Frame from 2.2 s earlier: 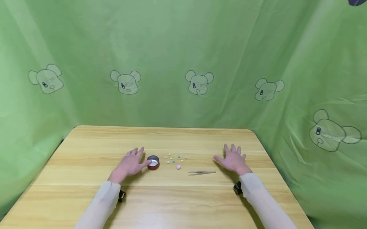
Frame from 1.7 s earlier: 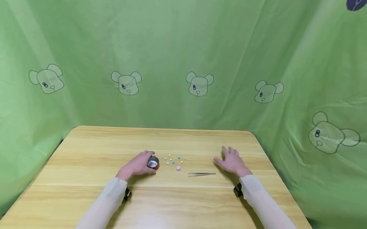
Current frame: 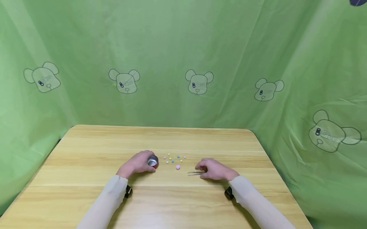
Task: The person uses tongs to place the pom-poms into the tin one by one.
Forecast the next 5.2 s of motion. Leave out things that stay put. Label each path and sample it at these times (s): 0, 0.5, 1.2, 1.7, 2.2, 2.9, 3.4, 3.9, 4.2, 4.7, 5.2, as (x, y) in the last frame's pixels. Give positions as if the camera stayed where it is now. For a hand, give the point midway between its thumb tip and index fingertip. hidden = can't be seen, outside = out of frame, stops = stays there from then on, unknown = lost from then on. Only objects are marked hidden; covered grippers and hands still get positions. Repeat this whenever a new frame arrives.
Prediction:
metal tweezers: (200, 172) (199, 171) (199, 162) (196, 157) (195, 156) (194, 157) (194, 157) (194, 156) (195, 155) (194, 154) (192, 151)
right hand: (206, 172) (206, 173) (208, 163) (204, 158) (201, 156) (201, 157) (201, 157) (201, 157) (202, 156) (201, 154) (200, 151)

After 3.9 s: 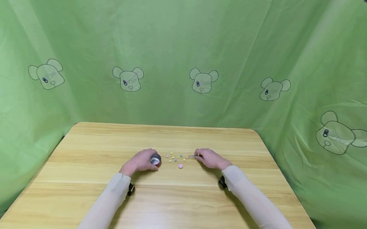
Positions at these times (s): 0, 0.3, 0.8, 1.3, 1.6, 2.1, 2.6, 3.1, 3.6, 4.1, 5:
metal tweezers: (197, 156) (198, 154) (198, 153) (195, 150) (194, 150) (191, 148) (184, 147) (175, 149) (169, 153) stops
small pink pom-pom: (187, 156) (188, 156) (188, 154) (186, 152) (185, 151) (181, 149) (174, 148) (166, 150) (159, 155) (157, 157) hidden
right hand: (204, 157) (205, 156) (205, 153) (203, 151) (202, 150) (199, 149) (192, 148) (183, 149) (178, 153) stops

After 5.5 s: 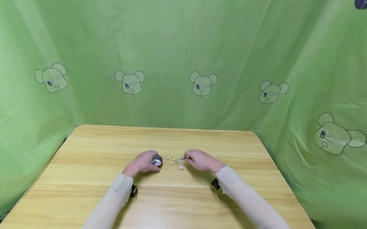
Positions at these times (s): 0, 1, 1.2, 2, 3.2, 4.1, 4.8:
metal tweezers: (186, 159) (191, 164) (191, 164) (190, 164) (188, 158) (181, 155) (176, 154)
large pink pom-pom: (181, 167) (181, 167) (181, 167) (181, 167) (178, 161) (171, 157) (166, 156)
right hand: (193, 159) (198, 165) (198, 165) (197, 166) (196, 158) (189, 155) (183, 155)

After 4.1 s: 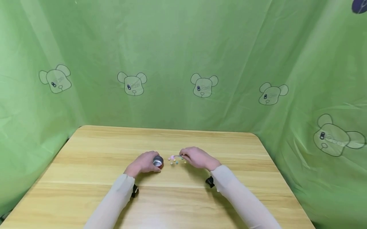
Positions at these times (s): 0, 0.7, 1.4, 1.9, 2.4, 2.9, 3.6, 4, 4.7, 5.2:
metal tweezers: (182, 155) (177, 155) (171, 156) (169, 157) (168, 158) (168, 158) (168, 158) (168, 158) (171, 158) (181, 155)
large pink pom-pom: (172, 157) (167, 157) (161, 158) (160, 160) (159, 161) (159, 161) (158, 160) (159, 164) stops
right hand: (190, 156) (184, 155) (180, 156) (177, 157) (176, 158) (176, 158) (175, 157) (176, 160) (179, 158) (188, 155)

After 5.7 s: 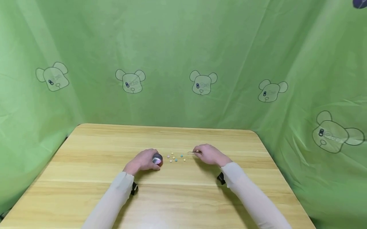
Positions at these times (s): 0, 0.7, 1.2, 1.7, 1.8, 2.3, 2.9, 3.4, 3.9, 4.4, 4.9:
metal tweezers: (196, 152) (194, 156) (193, 157) (193, 158) (193, 158) (193, 156) (192, 154) (189, 151) (185, 151) (180, 150) (176, 152)
small yellow pom-pom: (184, 160) (184, 160) (184, 160) (184, 160) (184, 160) (185, 158) (183, 156) (181, 153) (177, 152) (172, 152) (168, 154)
right hand: (202, 153) (200, 157) (199, 158) (199, 159) (199, 159) (200, 157) (199, 154) (195, 152) (192, 152) (187, 151) (183, 152)

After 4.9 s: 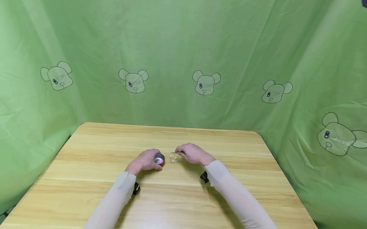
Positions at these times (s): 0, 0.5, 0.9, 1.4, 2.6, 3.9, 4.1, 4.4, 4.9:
metal tweezers: (178, 152) (175, 154) (171, 155) (168, 154) (185, 149) (192, 154) stops
small yellow pom-pom: (170, 154) (166, 156) (163, 157) (161, 158) hidden hidden hidden hidden hidden
right hand: (185, 152) (182, 154) (179, 155) (176, 155) (192, 150) (199, 154) stops

